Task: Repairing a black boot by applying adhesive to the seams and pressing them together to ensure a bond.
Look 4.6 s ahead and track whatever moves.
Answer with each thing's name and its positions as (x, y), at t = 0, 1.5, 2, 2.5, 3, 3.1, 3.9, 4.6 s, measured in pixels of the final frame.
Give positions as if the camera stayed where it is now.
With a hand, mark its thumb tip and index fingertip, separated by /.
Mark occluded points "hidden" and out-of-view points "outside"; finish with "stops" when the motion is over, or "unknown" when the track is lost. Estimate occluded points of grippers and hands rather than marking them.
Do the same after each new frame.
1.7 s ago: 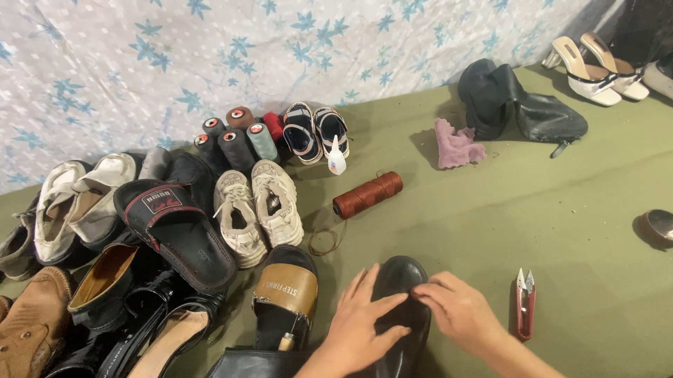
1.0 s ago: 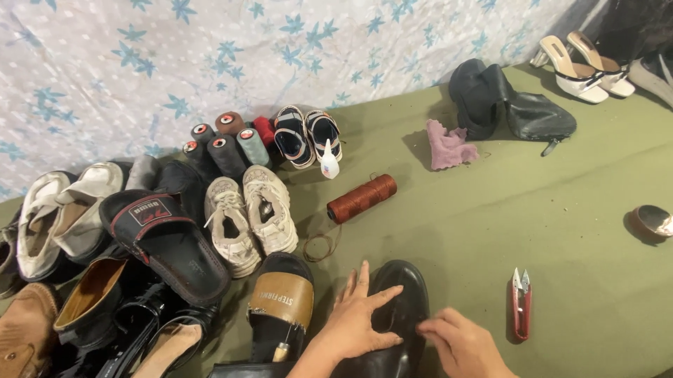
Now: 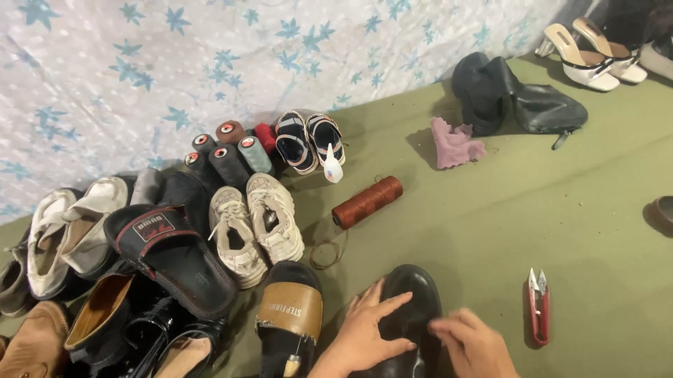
left hand: (408, 348)/(410, 296) (392, 330)/(405, 297) stops
right hand: (444, 334)/(434, 329) (448, 330)/(444, 326) (457, 334)/(454, 331) (445, 348)/(439, 341) (436, 332)/(432, 324) (434, 326)/(431, 321) (432, 326)/(430, 309) (445, 339)/(438, 326)

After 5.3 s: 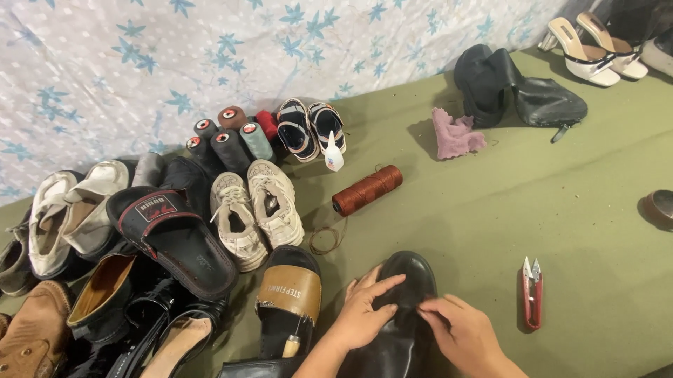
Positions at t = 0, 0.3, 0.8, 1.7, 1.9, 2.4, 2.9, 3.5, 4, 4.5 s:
tall black leather boot: (397, 347) (398, 345) (397, 347) (400, 346) (399, 346) (399, 343) (402, 344) (406, 328) stops
small reddish-brown cloth: hidden (418, 298) (410, 293) (435, 293) (428, 284) (422, 277) (426, 268) (423, 277) stops
right hand: (426, 317)/(423, 309) (422, 310)/(417, 305) (415, 308)/(409, 300) (440, 309)/(438, 301) (429, 298)/(430, 291) (425, 289)/(424, 283) (431, 281)/(431, 273) (427, 291)/(428, 285) (429, 293)/(430, 287) (433, 290)/(434, 284)

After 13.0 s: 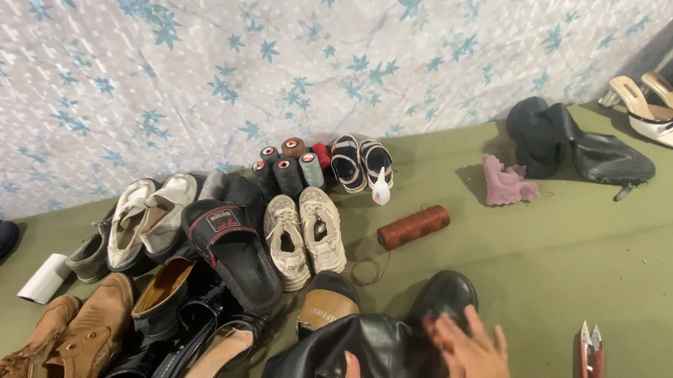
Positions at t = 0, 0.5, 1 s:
right hand: (430, 353)/(431, 329) (449, 341)/(444, 320) (435, 346)/(434, 325)

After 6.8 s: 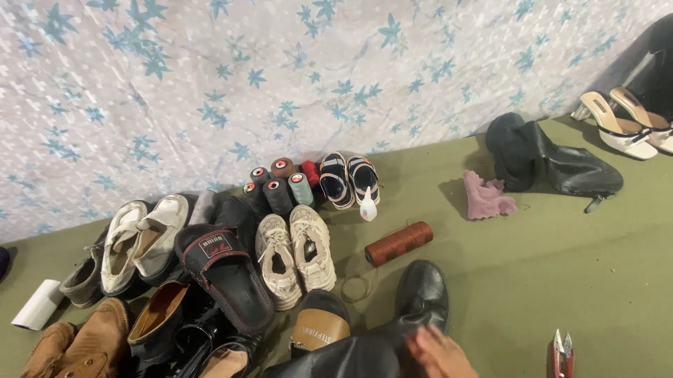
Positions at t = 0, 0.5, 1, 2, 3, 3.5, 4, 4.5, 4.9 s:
tall black leather boot: hidden hidden (367, 359) (363, 318) (349, 312) (407, 336) (460, 358) (427, 361) (411, 356)
small reddish-brown cloth: hidden hidden (421, 364) hidden hidden hidden (514, 305) (459, 340) outside
right hand: (420, 356)/(415, 333) (418, 372)/(410, 354) (421, 377)/(416, 345) (401, 355)/(385, 319) (399, 357)/(387, 345) (410, 351)/(404, 334) (532, 330)/(520, 309) (480, 349)/(465, 337) outside

